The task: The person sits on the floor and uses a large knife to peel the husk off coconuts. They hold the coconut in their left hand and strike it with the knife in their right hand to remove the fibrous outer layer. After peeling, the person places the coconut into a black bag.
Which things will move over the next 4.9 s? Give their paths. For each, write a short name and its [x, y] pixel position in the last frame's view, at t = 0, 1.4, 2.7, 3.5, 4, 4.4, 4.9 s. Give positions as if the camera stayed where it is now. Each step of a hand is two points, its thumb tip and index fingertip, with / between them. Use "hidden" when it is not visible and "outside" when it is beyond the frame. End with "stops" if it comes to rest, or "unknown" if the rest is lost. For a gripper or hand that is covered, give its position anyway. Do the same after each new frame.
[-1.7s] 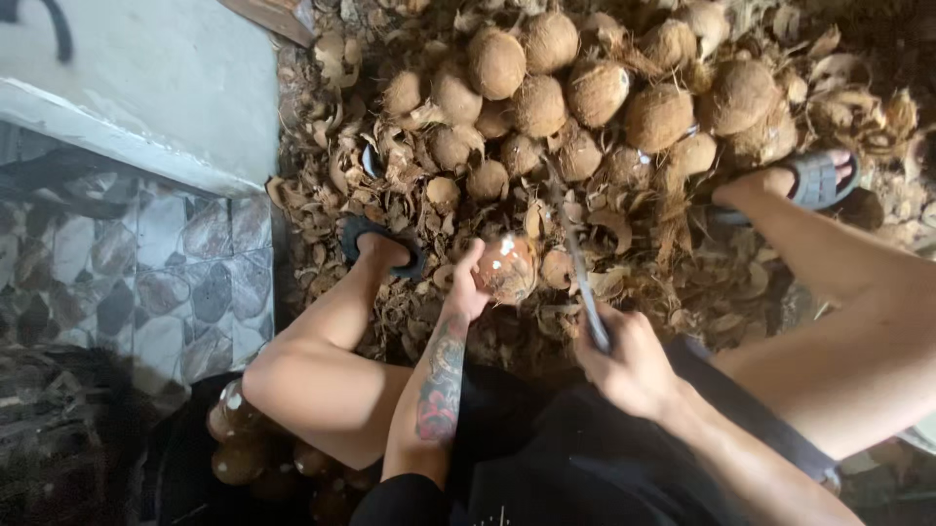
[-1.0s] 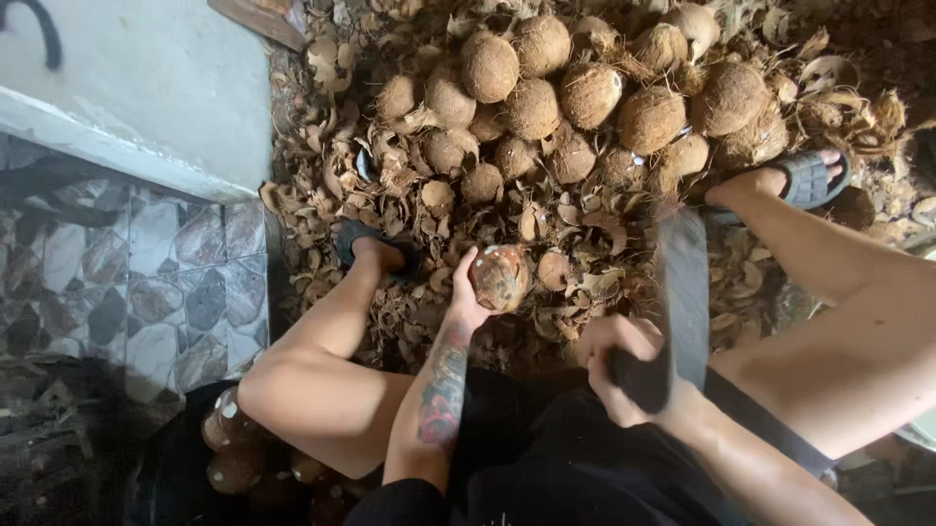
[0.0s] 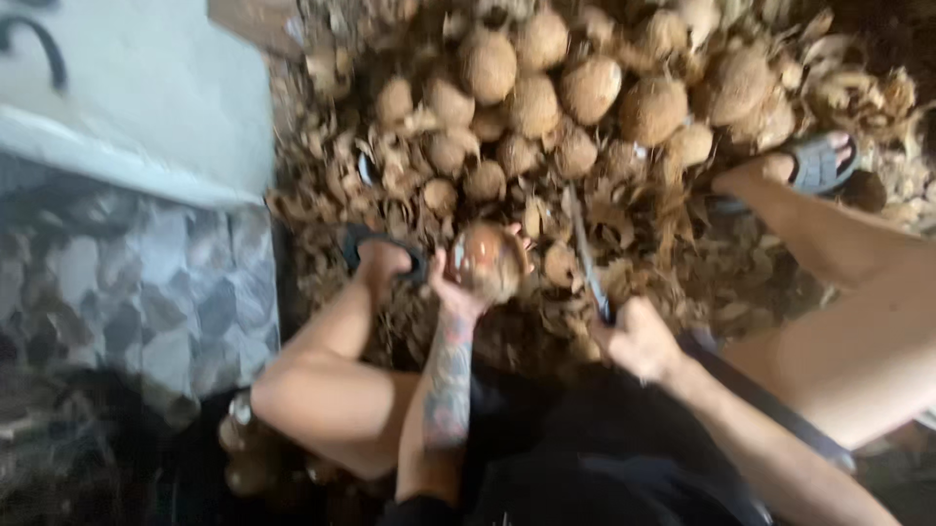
smooth brown coconut with white spots: [487, 262] [504, 264] [499, 270] [505, 265] [492, 266] [499, 277] [497, 253]
large curved knife: [588, 263] [662, 265] [635, 324] [579, 304] [547, 295] [634, 289] [593, 261]
left hand: [466, 242]/[480, 245] [474, 253]/[487, 259] [465, 251]/[488, 255] [471, 244]/[493, 244] [473, 240]/[487, 250] [470, 254]/[497, 262] [457, 239]/[482, 234]
right hand: [589, 329]/[610, 365] [597, 345]/[598, 347] [631, 405]/[649, 399] [571, 353]/[592, 387] [569, 355]/[578, 352] [583, 355]/[583, 362] [582, 338]/[591, 354]

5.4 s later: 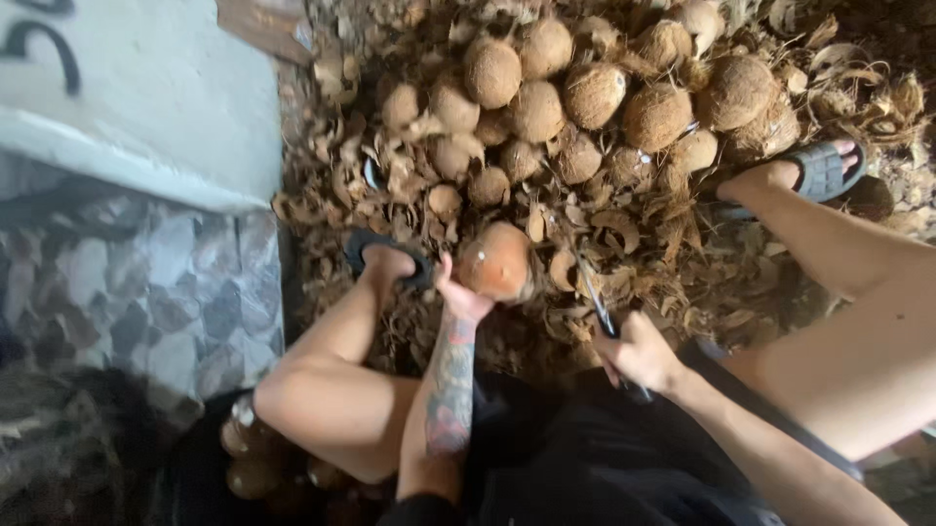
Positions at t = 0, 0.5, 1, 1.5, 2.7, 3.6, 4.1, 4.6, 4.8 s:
smooth brown coconut with white spots: [496, 262] [503, 262] [487, 250] [504, 266] [513, 273] [507, 270] [494, 250] [498, 264] [503, 261]
large curved knife: [595, 295] [562, 297] [611, 304] [547, 292] [557, 361] [537, 347] [570, 282] [544, 290] [550, 293]
left hand: [455, 252]/[482, 242] [479, 245]/[490, 240] [451, 256]/[487, 227] [478, 252]/[495, 255] [496, 251]/[512, 249] [479, 242]/[486, 243] [461, 239]/[489, 230] [481, 256]/[493, 253] [482, 252]/[497, 250]
right hand: [594, 353]/[610, 378] [576, 363]/[596, 391] [577, 412]/[581, 413] [570, 368]/[568, 349] [570, 382]/[574, 364] [580, 363]/[572, 338] [582, 356]/[582, 337] [572, 339]/[579, 334] [580, 353]/[584, 335]

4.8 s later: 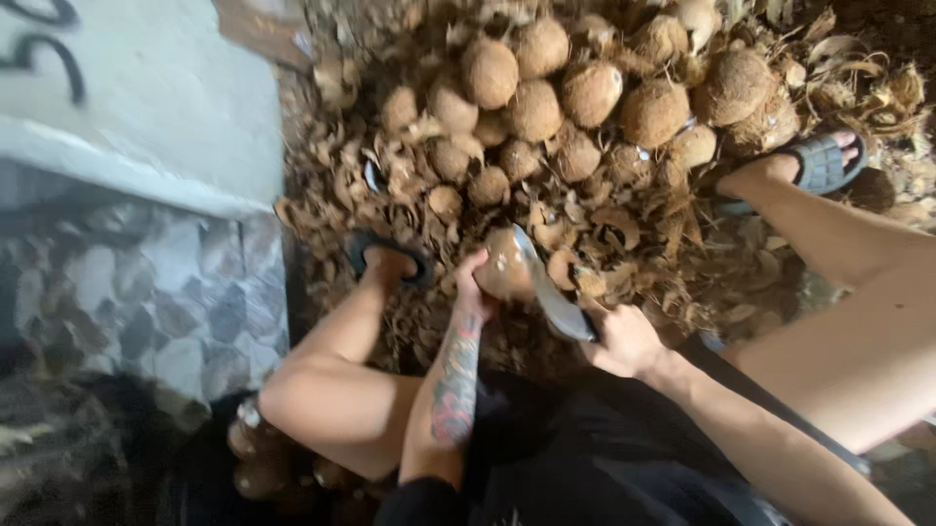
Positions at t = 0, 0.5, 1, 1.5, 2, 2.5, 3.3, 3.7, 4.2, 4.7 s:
smooth brown coconut with white spots: [506, 264] [495, 239] [513, 271] [514, 275] [509, 277] [504, 263] [511, 271] [509, 265] stops
large curved knife: [553, 295] [573, 270] [557, 304] [563, 287] [574, 279] [568, 280] [562, 287] [551, 296] [538, 302] [542, 295]
left hand: [484, 256]/[500, 253] [449, 230]/[484, 221] [506, 249]/[514, 250] [496, 267]/[518, 246] [483, 255]/[512, 240] [480, 243]/[501, 233] [496, 252]/[506, 249] [486, 245]/[501, 243] [476, 257]/[491, 253] [475, 253]/[489, 257]
right hand: [583, 355]/[587, 337] [587, 338]/[589, 322] [587, 363]/[591, 351] [578, 335]/[585, 327] [588, 346]/[601, 343] [586, 347]/[591, 332] [584, 346]/[593, 343] [582, 348]/[584, 336] [579, 353]/[574, 330] [569, 345]/[569, 335]

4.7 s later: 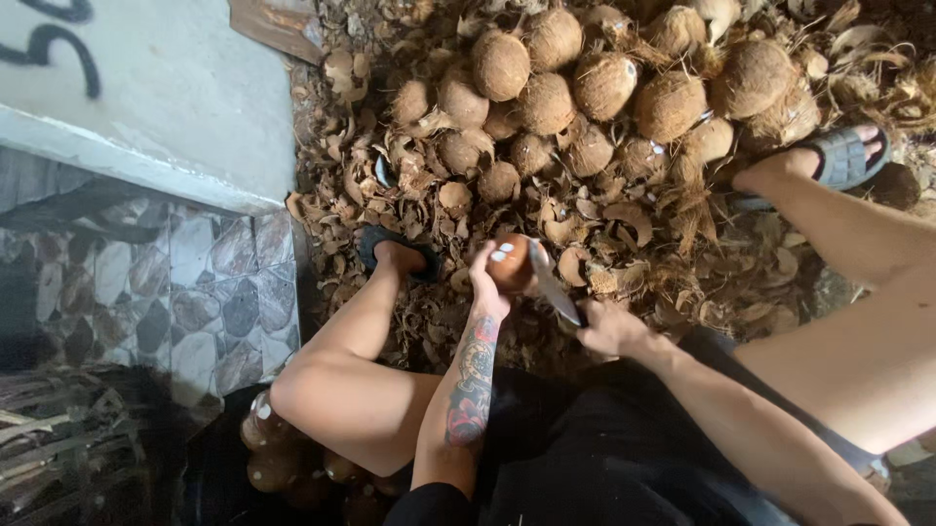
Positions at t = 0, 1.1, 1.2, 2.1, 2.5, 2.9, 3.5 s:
smooth brown coconut with white spots: [513, 263] [507, 243] [487, 225] [242, 497] [298, 477] [301, 481] [316, 503]
large curved knife: [554, 289] [584, 266] stops
left hand: [486, 248]/[499, 252] [485, 220]/[499, 223] [458, 199]/[473, 200] outside/[229, 490] [243, 524]/[291, 477] outside/[292, 482] outside/[307, 504]
right hand: [582, 340]/[582, 329] [523, 238]/[524, 220] [488, 229]/[485, 208] [248, 492]/[246, 475] [298, 484]/[304, 449] [316, 490]/[311, 456] [328, 451]/[324, 438]

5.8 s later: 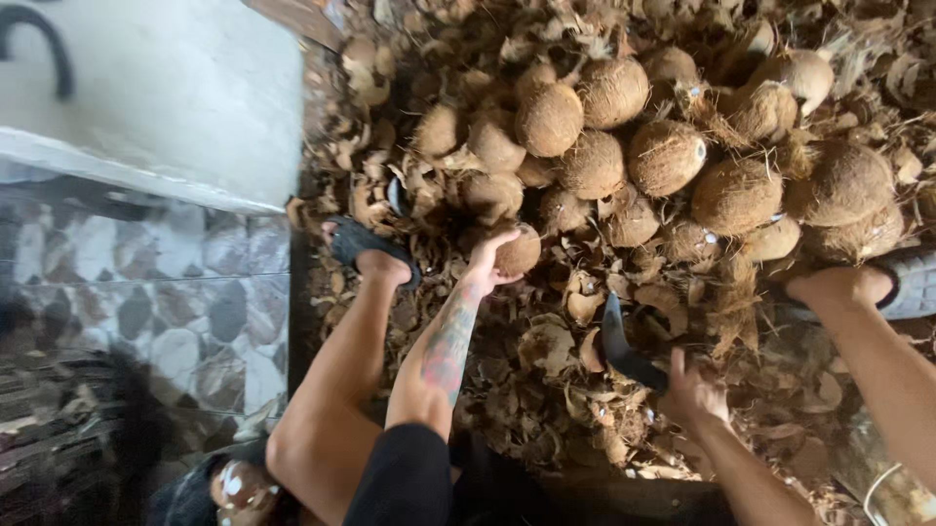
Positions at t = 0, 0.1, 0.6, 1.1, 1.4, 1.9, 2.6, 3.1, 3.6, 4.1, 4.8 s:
large curved knife: [623, 348] [624, 351] [634, 436] [565, 461] [564, 465] [620, 455] outside [612, 443] [551, 459] [598, 433] [598, 443]
small rough brown coconut: [513, 250] [507, 253] [496, 334] [513, 343] [510, 352] [501, 357] [518, 351] [520, 351] [530, 360] [522, 353] [532, 361]
left hand: [521, 237]/[509, 241] [501, 239]/[504, 240] [462, 309]/[490, 300] [498, 326]/[512, 326] [496, 327]/[509, 329] [464, 338]/[495, 319] [501, 331]/[518, 332] [497, 337]/[515, 330] [518, 345]/[532, 344] [497, 331]/[516, 327] [508, 342]/[532, 334]
right hand: [669, 386]/[674, 362] [656, 367]/[667, 373] [619, 468]/[616, 472] [580, 501]/[591, 504] outside [617, 502]/outside outside [610, 514]/outside outside [603, 497]/outside outside

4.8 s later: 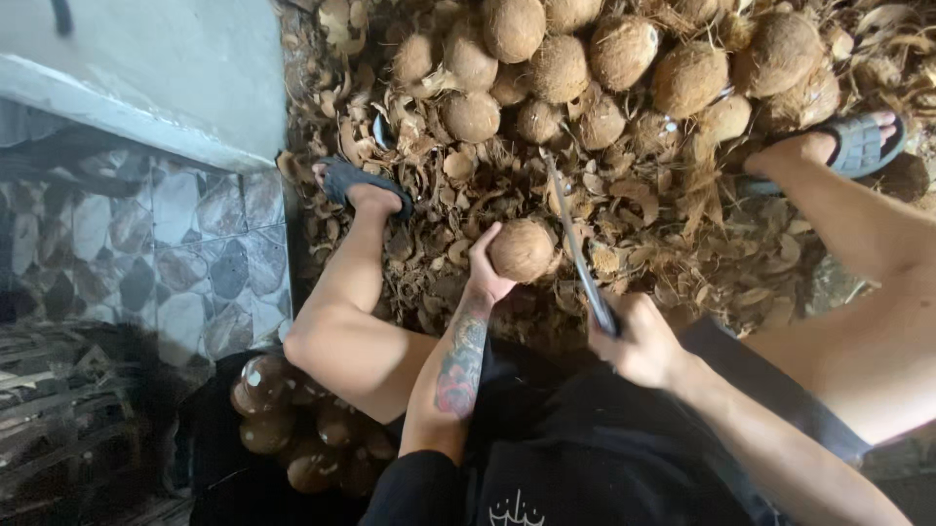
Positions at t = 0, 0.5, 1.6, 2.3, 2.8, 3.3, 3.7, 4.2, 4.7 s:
large curved knife: [576, 251] [560, 282] [664, 350] [570, 294] [575, 290] [576, 281] [576, 284] [708, 398] [576, 254]
left hand: [497, 231]/[519, 229] [522, 236]/[528, 234] [493, 236]/[508, 238] stops
right hand: [588, 348]/[600, 360] [580, 361]/[602, 370] [584, 349]/[590, 355] [579, 344]/[599, 368] [585, 344]/[578, 344] [571, 361]/[578, 374] [584, 345]/[602, 369] [589, 358]/[606, 378] [586, 345]/[594, 348]

